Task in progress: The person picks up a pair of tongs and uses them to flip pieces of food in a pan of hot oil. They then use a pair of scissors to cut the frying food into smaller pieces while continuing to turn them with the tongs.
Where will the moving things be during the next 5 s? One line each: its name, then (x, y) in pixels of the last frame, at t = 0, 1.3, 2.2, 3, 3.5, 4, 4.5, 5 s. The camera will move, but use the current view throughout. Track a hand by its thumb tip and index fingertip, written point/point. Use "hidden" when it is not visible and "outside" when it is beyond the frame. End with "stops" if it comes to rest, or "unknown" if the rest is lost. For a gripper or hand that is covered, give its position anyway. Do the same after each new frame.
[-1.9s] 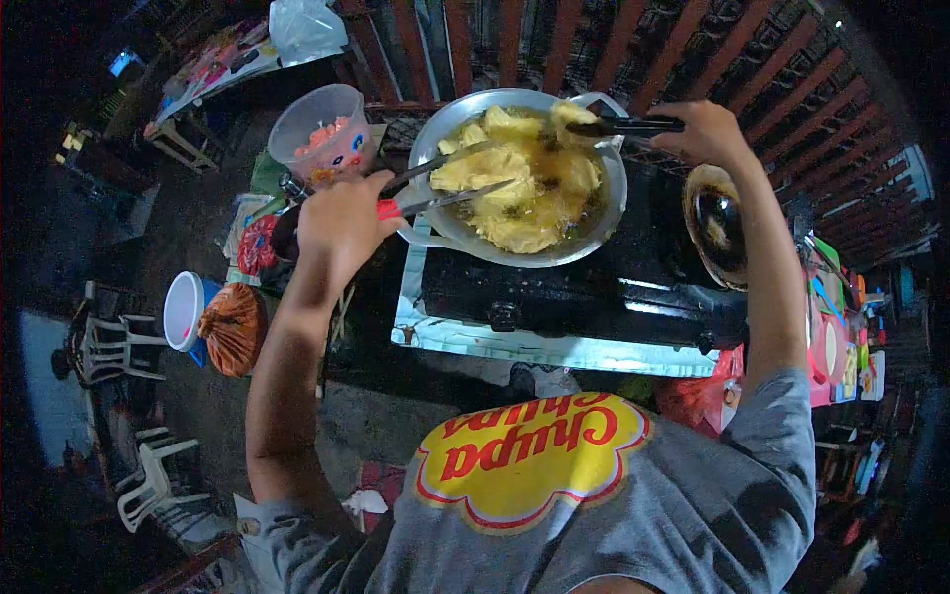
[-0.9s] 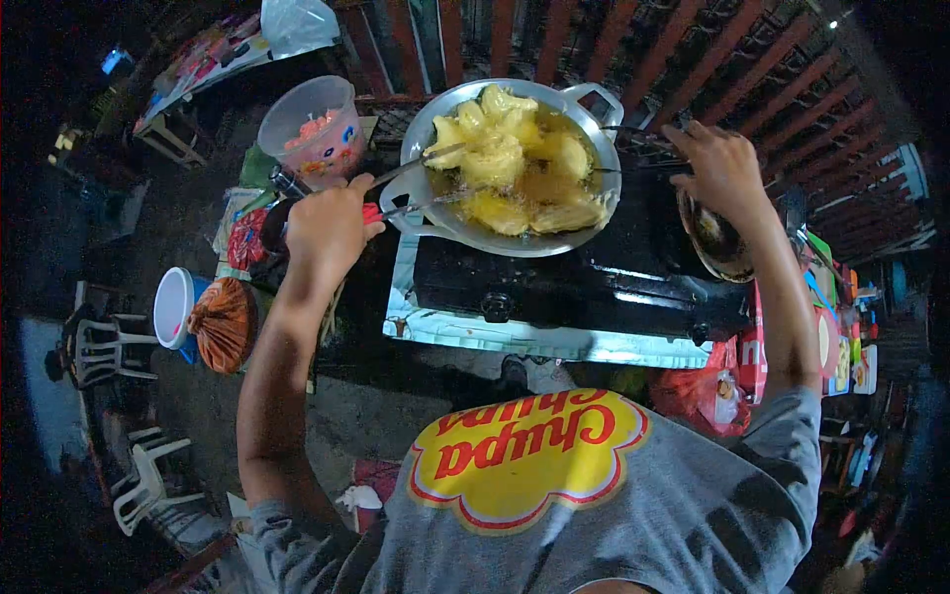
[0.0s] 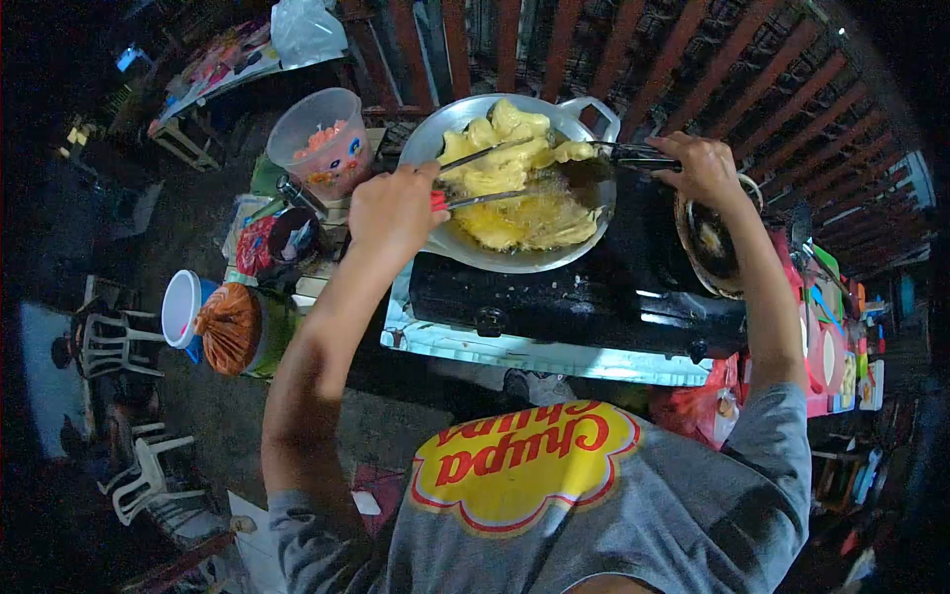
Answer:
metal tongs with red handle: (469, 180) (477, 176) (490, 174) (485, 170) (466, 186) (380, 214) (404, 193) (422, 169)
black tongs: (626, 154) (654, 172) (661, 175) (685, 173) (663, 176) (562, 163) (579, 148) (582, 138)
battered fritter piece: (572, 151) (597, 162) (594, 163) (625, 151) (571, 178) hidden hidden hidden
left hand: (440, 216)/(428, 173) (442, 203)/(437, 167) (443, 186)/(447, 179) (451, 201)/(444, 175) (435, 222)/(429, 177) (357, 264)/(332, 213) (383, 236)/(358, 189) (400, 205)/(384, 163)
right hand: (664, 175)/(653, 139) (692, 196)/(685, 161) (689, 203)/(686, 166) (721, 200)/(723, 166) (701, 199)/(683, 152) (595, 184)/(583, 145) (609, 169)/(601, 129) (613, 161)/(608, 122)

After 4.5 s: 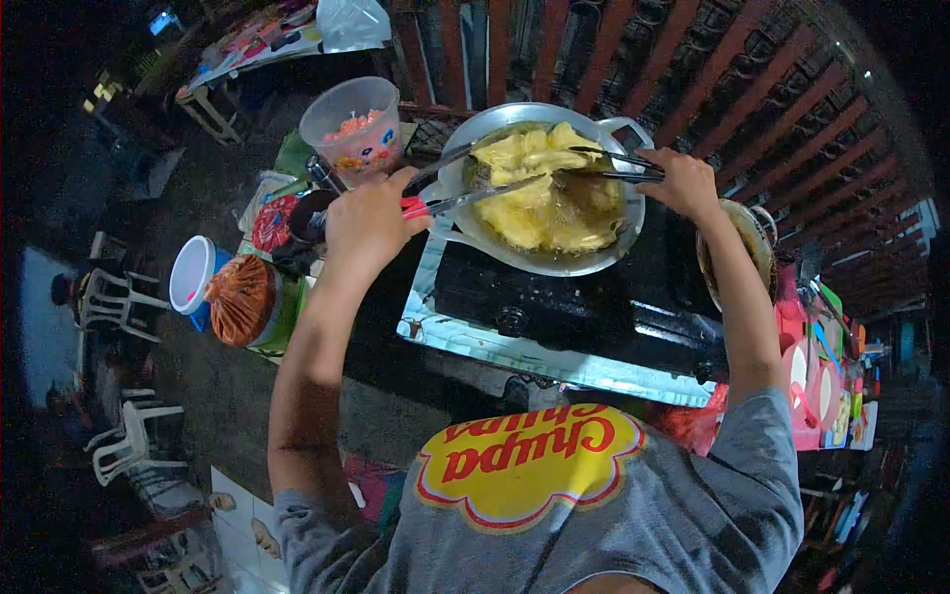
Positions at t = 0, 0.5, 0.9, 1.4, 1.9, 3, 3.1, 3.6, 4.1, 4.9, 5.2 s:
metal tongs with red handle: (453, 183) (470, 164) (481, 159) (469, 158) (487, 156) (519, 158) (521, 158) (518, 162) (485, 145) (415, 189) (465, 224)
black tongs: (616, 165) (620, 156) (600, 164) (620, 159) (629, 161) (643, 168) (645, 170) (666, 174) (635, 247) (643, 187) (632, 195)
battered fritter piece: hidden (569, 148) (569, 148) (568, 141) (579, 141) (599, 139) (603, 142) (628, 140) (583, 220) (545, 251) (545, 251)
left hand: (427, 221)/(407, 173) (444, 195)/(433, 152) (450, 187)/(443, 151) (432, 191)/(420, 149) (463, 183)/(446, 151) (489, 179)/(483, 155) (491, 181)/(485, 157) (491, 187)/(488, 154) (457, 174)/(445, 136) (386, 226)/(371, 171) (437, 266)/(425, 207)
right hand: (642, 187)/(639, 149) (647, 181)/(646, 144) (626, 189)/(622, 149) (646, 179)/(646, 147) (653, 183)/(657, 158) (662, 194)/(662, 177) (664, 195)/(664, 179) (681, 197)/(682, 183) (684, 280)/(687, 237) (668, 214)/(680, 187) (655, 209)/(663, 192)

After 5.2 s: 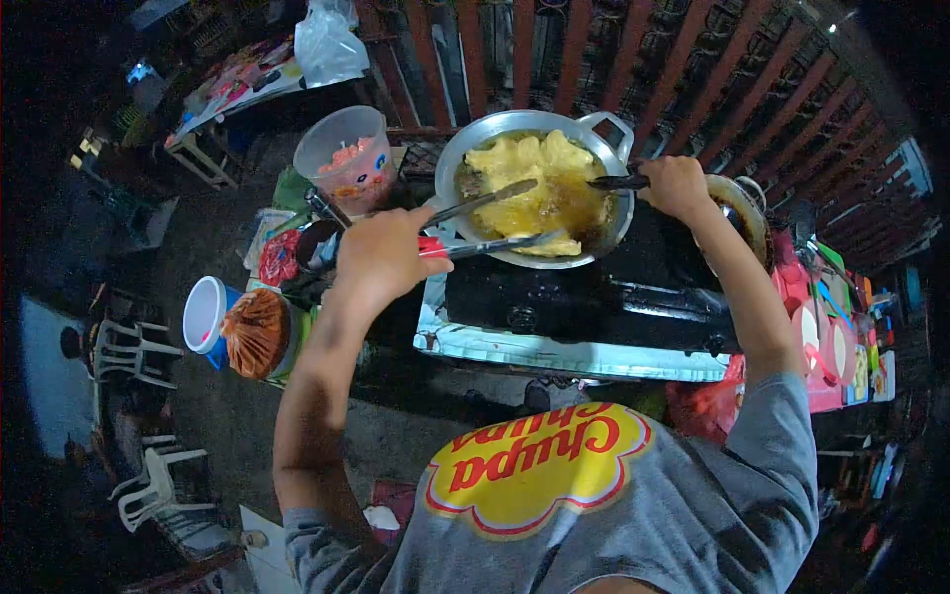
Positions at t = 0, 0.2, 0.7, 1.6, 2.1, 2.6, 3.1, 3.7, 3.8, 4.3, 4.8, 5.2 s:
metal tongs with red handle: (468, 227) (471, 226) (451, 219) (455, 167) (442, 188) (439, 206) (461, 225) (486, 218) (482, 228) (486, 230) (495, 219) (479, 215)
black tongs: (619, 183) (625, 200) (617, 145) (622, 212) (656, 223) (606, 230) (615, 208) (593, 210) (579, 205) (623, 205) (612, 189) (609, 184)
left hand: (446, 269)/(428, 217) (448, 268)/(432, 211) (426, 256)/(407, 208) (431, 193)/(420, 160) (417, 224)/(396, 170) (411, 250)/(395, 198) (427, 265)/(418, 213) (455, 258)/(449, 204) (454, 269)/(445, 213) (458, 273)/(446, 218) (458, 253)/(457, 213) (445, 249)/(443, 216)
right hand: (642, 192)/(648, 175) (651, 209)/(656, 191) (636, 162)/(647, 143) (652, 228)/(664, 208) (667, 248)/(679, 205) (639, 261)/(633, 209) (643, 231)/(640, 196) (615, 233)/(618, 201) (602, 229)/(605, 197) (650, 235)/(640, 188) (640, 213)/(629, 170) (638, 204)/(629, 170)

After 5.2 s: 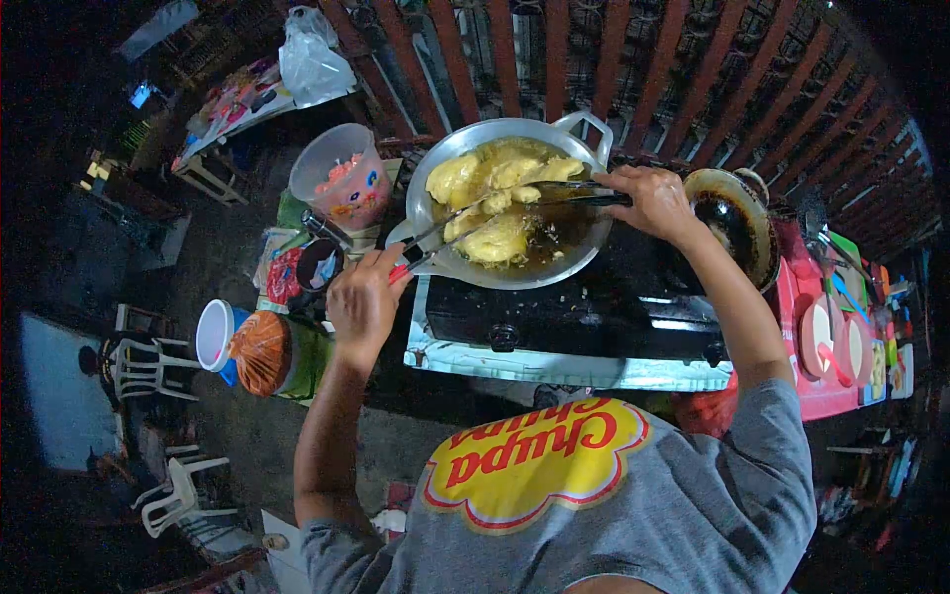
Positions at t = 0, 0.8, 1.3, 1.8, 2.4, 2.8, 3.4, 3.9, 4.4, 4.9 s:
metal tongs with red handle: (436, 242) (424, 235) (416, 240) (411, 246) (407, 262) (405, 259) (404, 260) (414, 292) (476, 297) (454, 302)
black tongs: (579, 193) (592, 180) (600, 178) (591, 203) (550, 210) (563, 209) (566, 197) (609, 210) (625, 199) (600, 198)
battered fritter piece: (522, 193) (518, 173) (518, 180) (536, 208) (539, 228) (539, 228) (539, 228) hidden hidden hidden
battered fritter piece: (494, 202) (477, 195) (469, 200) (468, 204) (477, 214) (472, 212) (468, 216) (494, 247) (536, 259) (541, 247)
left hand: (405, 279)/(399, 247) (389, 279)/(376, 251) (375, 291)/(358, 264) (377, 293)/(356, 265) (378, 302)/(365, 271) (369, 302)/(356, 274) (360, 311)/(347, 282) (373, 334)/(362, 298) (430, 340)/(426, 295) (427, 347)/(408, 295)
right hand: (613, 213)/(601, 176) (620, 200)/(612, 166) (628, 198)/(621, 165) (622, 225)/(610, 181) (586, 232)/(574, 199) (590, 224)/(580, 194) (595, 213)/(590, 186) (644, 233)/(633, 188) (659, 227)/(645, 177) (637, 224)/(617, 180)

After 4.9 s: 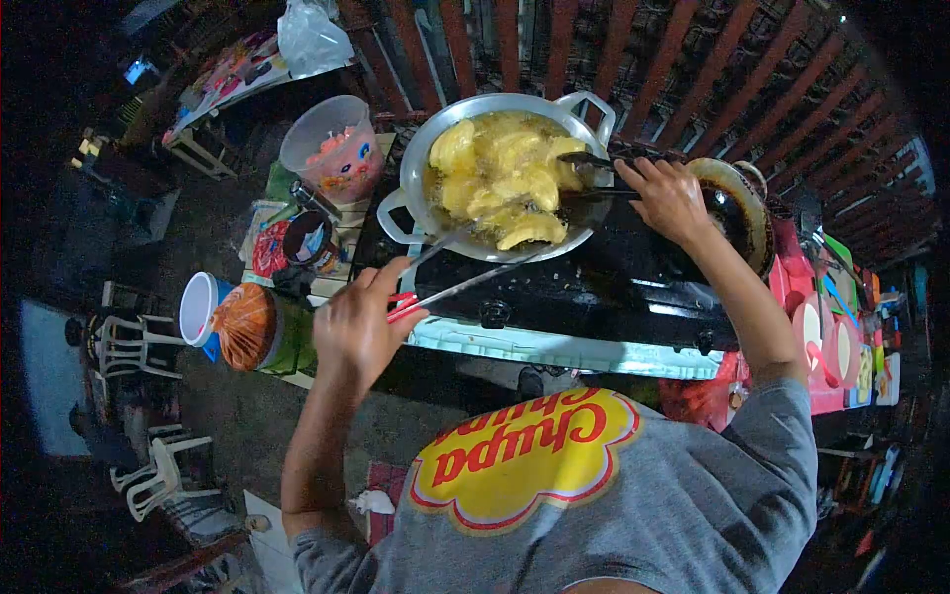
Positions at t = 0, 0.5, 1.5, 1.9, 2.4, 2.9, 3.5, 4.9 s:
metal tongs with red handle: (448, 272) (492, 204) (464, 198) (453, 199) (436, 204) (439, 208) (414, 219) (405, 232)
black tongs: (601, 177) (601, 172) (610, 167) (611, 162) (618, 155) (577, 172) (583, 165) (563, 166)
left hand: (418, 318)/(400, 262) (447, 241)/(444, 204) (416, 240)/(408, 210) (407, 242)/(398, 212) (390, 248)/(379, 218) (396, 251)/(383, 220) (372, 263)/(357, 236) (365, 277)/(350, 249)
right hand: (636, 205)/(619, 160) (639, 197)/(627, 161) (641, 186)/(632, 153) (642, 180)/(634, 151) (653, 177)/(646, 148) (615, 191)/(600, 155) (613, 180)/(607, 150) (592, 181)/(584, 149)

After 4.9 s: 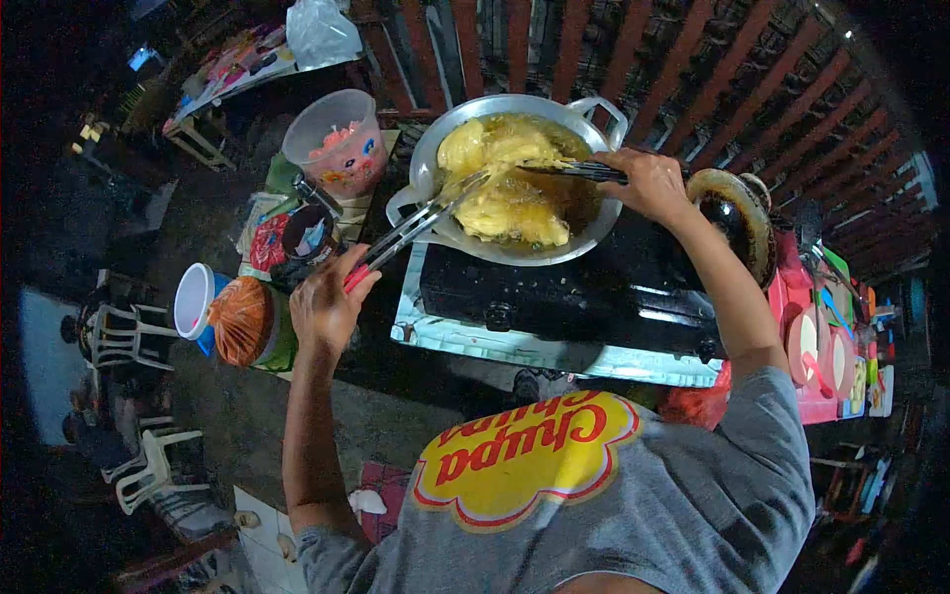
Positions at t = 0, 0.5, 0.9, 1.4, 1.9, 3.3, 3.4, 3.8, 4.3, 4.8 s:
metal tongs with red handle: (416, 230) (392, 244) (427, 256) (410, 273) (395, 252) (377, 239) (379, 238) (391, 231) (379, 216) (385, 215)
black tongs: (576, 171) (595, 153) (624, 176) (654, 175) (607, 154) (595, 124) (595, 125) (604, 123) (637, 177) (611, 187)
left hand: (372, 275)/(359, 245) (360, 290)/(343, 263) (382, 301)/(375, 266) (384, 327)/(358, 279) (387, 338)/(360, 302) (381, 342)/(359, 299) (384, 341)/(360, 299) (391, 333)/(369, 289) (378, 322)/(360, 279) (378, 319)/(361, 272)
right hand: (604, 187)/(598, 155) (622, 172)/(619, 143) (667, 199)/(648, 163) (691, 200)/(685, 160) (637, 180)/(628, 136) (623, 131)/(629, 118) (620, 132)/(627, 122) (626, 140)/(635, 117) (672, 210)/(657, 154) (654, 207)/(627, 171)

